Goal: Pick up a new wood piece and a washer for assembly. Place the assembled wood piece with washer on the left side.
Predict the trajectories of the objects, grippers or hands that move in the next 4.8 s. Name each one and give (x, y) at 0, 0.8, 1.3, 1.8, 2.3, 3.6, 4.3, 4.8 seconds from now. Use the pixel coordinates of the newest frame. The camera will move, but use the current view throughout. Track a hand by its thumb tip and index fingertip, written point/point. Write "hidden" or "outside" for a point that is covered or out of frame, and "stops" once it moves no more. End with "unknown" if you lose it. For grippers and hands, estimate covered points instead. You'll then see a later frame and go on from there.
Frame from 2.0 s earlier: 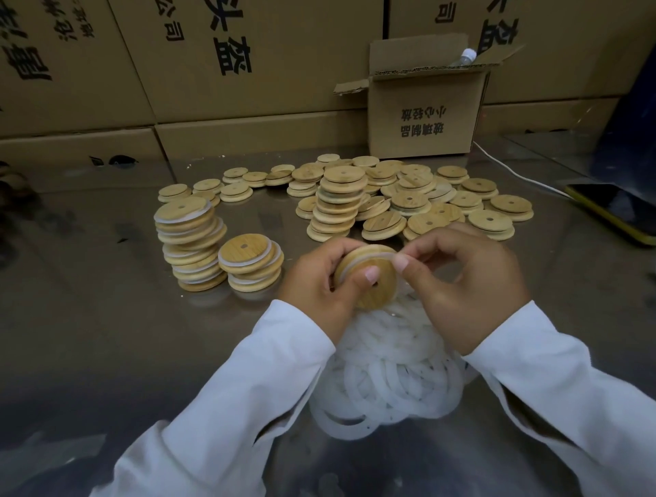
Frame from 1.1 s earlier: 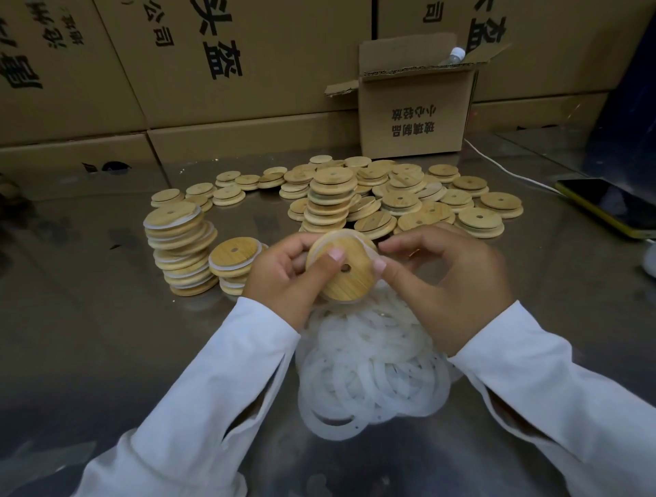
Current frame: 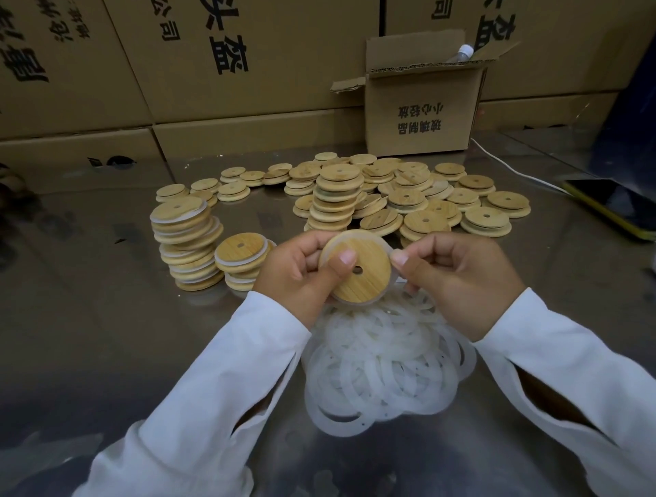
round wooden lid: (356, 267) (357, 267) (347, 259) (228, 228) (236, 243) (232, 234) stops
translucent white washer: (358, 267) (360, 267) (348, 259) (228, 228) (237, 245) (233, 236) stops
round wooden lid: (424, 221) (424, 221) (424, 221) (424, 221) (424, 221) (431, 223) (331, 245) (325, 247)
left hand: (354, 256)/(362, 245) (354, 256)/(361, 244) (349, 242)/(349, 233) (215, 213)/(205, 208) (216, 223)/(205, 240) (328, 250)/(339, 255) (317, 228)/(339, 233) (317, 236)/(329, 235)
right hand: (387, 252)/(389, 264) (388, 247)/(394, 257) (399, 234)/(397, 234) (385, 251)/(388, 243) (402, 246)/(401, 242) (417, 231)/(427, 216) (384, 252)/(377, 222) (398, 267)/(400, 266)

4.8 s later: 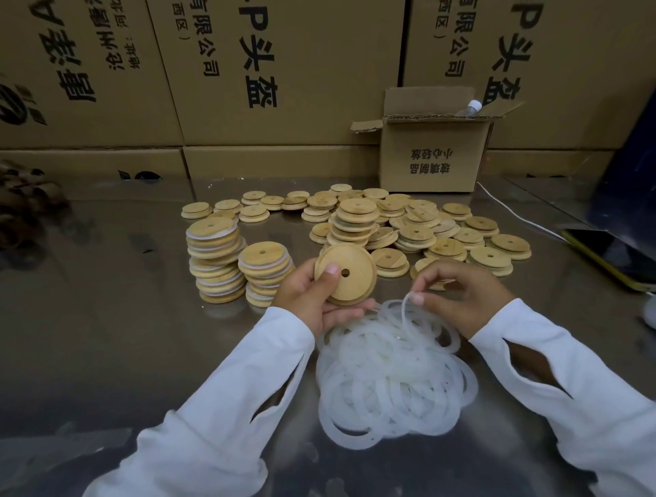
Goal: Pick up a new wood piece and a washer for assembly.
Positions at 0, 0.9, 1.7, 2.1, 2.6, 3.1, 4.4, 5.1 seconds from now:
round wooden lid: (345, 274) (372, 296) (372, 295) (370, 293) (366, 286) (365, 287) (366, 288) (364, 294)
translucent white washer: (422, 318) (372, 295) (373, 291) (371, 290) (368, 284) (366, 284) (368, 291) (366, 297)
left hand: (337, 262)/(349, 263) (361, 272)/(381, 271) (359, 275)/(381, 276) (358, 274)/(376, 273) (352, 267)/(373, 269) (370, 289)/(372, 267) (371, 287)/(368, 270) (368, 288)/(360, 271)
right hand: (408, 297)/(411, 296) (390, 274)/(391, 277) (394, 270)/(393, 274) (392, 271)/(390, 279) (391, 268)/(392, 278) (392, 271)/(394, 280) (391, 269)/(394, 276) (388, 275)/(394, 283)

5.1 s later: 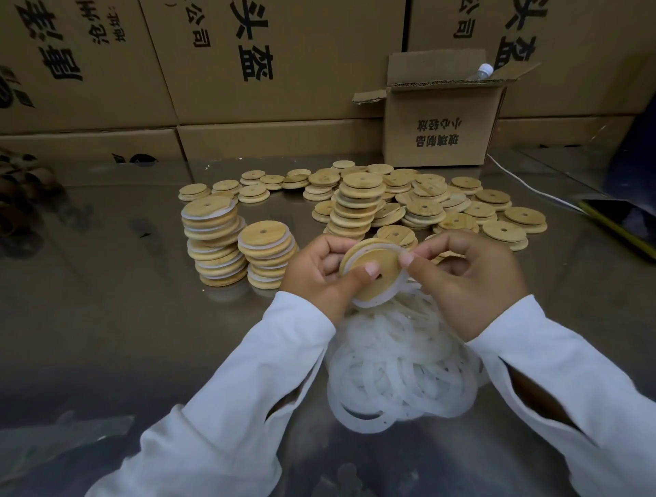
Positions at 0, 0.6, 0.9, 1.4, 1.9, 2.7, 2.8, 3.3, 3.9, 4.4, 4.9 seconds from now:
round wooden lid: (373, 272) (374, 267) (367, 264) (386, 280) (384, 278) (380, 283) (380, 280) (384, 284) (381, 283) (371, 288) (377, 285)
translucent white washer: (375, 275) (375, 268) (369, 265) (388, 281) (388, 280) (384, 284) (383, 281) (386, 284) (383, 284) (373, 289) (378, 285)
left hand: (377, 266)/(367, 248) (371, 263)/(364, 249) (366, 257)/(354, 247) (386, 273)/(383, 249) (381, 265)/(380, 247) (376, 268)/(375, 252) (374, 265)/(374, 251) (377, 265)/(385, 253) (370, 260)/(379, 251) (364, 263)/(382, 265) (366, 260)/(377, 253)
right hand: (398, 250)/(405, 260) (397, 250)/(407, 260) (396, 251)/(405, 255) (402, 254)/(400, 256) (411, 246)/(414, 252) (403, 254)/(401, 259) (399, 256)/(402, 254) (401, 259)/(406, 266) (404, 250)/(408, 260) (390, 262)/(396, 271) (392, 259)/(400, 265)

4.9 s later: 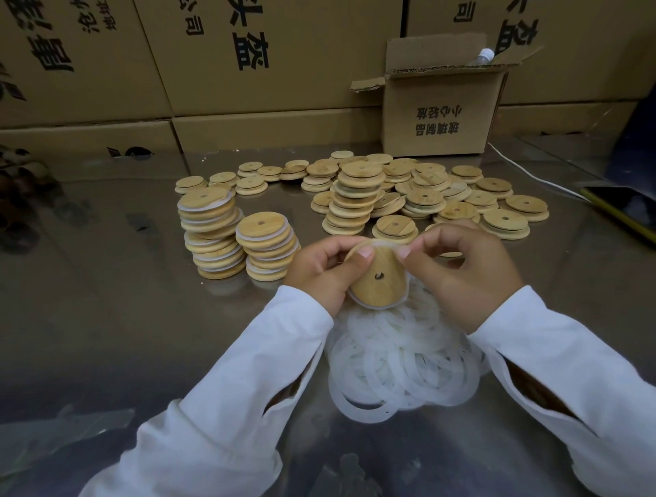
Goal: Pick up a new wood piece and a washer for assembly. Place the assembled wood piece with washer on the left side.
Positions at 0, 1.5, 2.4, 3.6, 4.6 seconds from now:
round wooden lid: (377, 275) (275, 207) (255, 214) stops
translucent white washer: (378, 275) (276, 207) (255, 216) stops
round wooden lid: hidden (446, 232) (446, 232) (358, 263) (349, 260)
left hand: (366, 249)/(377, 243) (259, 193)/(252, 181) (239, 206)/(241, 226) (356, 241)/(364, 249) (349, 234)/(356, 243)
right hand: (392, 248)/(401, 254) (389, 254)/(391, 247) (389, 256)/(399, 263) (356, 298)/(360, 225) (417, 245)/(417, 244)

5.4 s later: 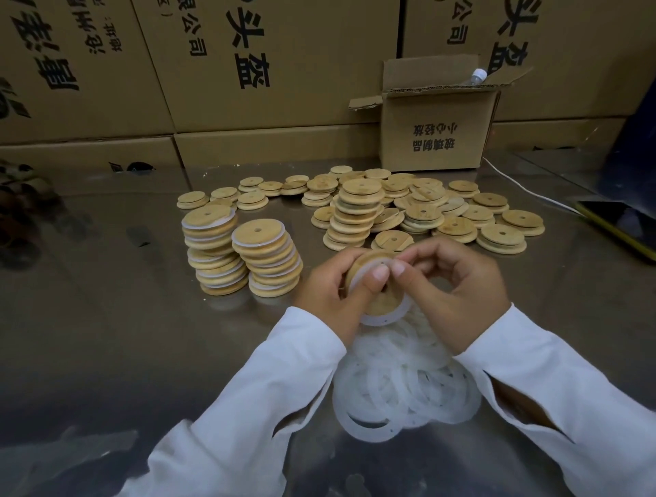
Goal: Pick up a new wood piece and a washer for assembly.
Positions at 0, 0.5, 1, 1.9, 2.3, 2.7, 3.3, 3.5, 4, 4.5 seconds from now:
round wooden lid: (376, 286) (372, 288) (374, 288) (375, 279) (373, 278) (368, 273) (365, 267) (367, 264) (368, 255) (382, 271)
translucent white washer: (380, 291) (371, 290) (374, 289) (377, 275) (375, 275) (370, 269) (367, 265) (368, 262) (367, 254) (383, 271)
left hand: (387, 268)/(394, 256) (370, 259)/(389, 258) (375, 265)/(387, 258) (360, 253)/(384, 253) (360, 255)/(383, 254) (348, 246)/(374, 250) (346, 245)/(368, 243) (346, 244)/(371, 240) (343, 243)/(359, 228) (392, 287)/(384, 260)
right hand: (387, 265)/(393, 264) (385, 272)/(391, 264) (389, 267)/(394, 272) (398, 256)/(402, 265) (398, 255)/(400, 265) (396, 256)/(402, 265) (393, 255)/(398, 264) (392, 254)/(398, 263) (392, 257)/(398, 268) (398, 255)/(407, 256)

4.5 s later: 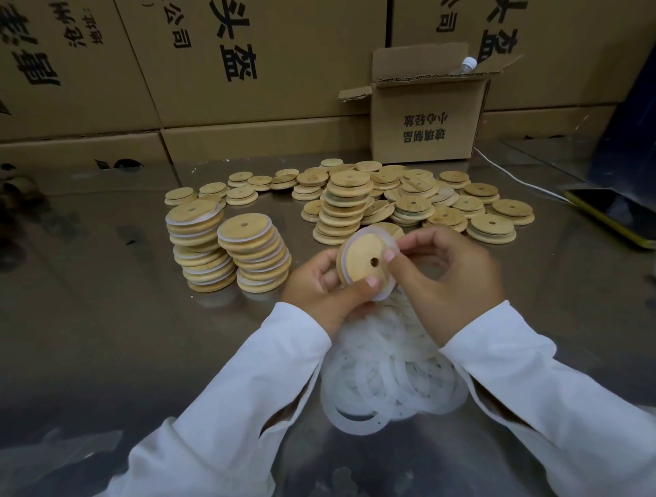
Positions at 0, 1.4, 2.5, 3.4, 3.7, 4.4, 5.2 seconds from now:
round wooden lid: (368, 263) (361, 267) (358, 284) (367, 281) (366, 278) (368, 268) (365, 273)
translucent white washer: (370, 263) (363, 269) (360, 285) (370, 283) (370, 279) (374, 270) (368, 274)
left hand: (380, 279)/(371, 252) (364, 260)/(368, 240) (365, 262)/(362, 250) (370, 265)/(370, 250) (370, 261)/(371, 244) (373, 251)/(371, 233) (366, 258)/(366, 238)
right hand: (384, 247)/(393, 247) (383, 241)/(391, 249) (374, 261)/(378, 270) (388, 248)/(392, 259) (390, 244)/(393, 256) (399, 237)/(399, 247) (388, 243)/(390, 252)

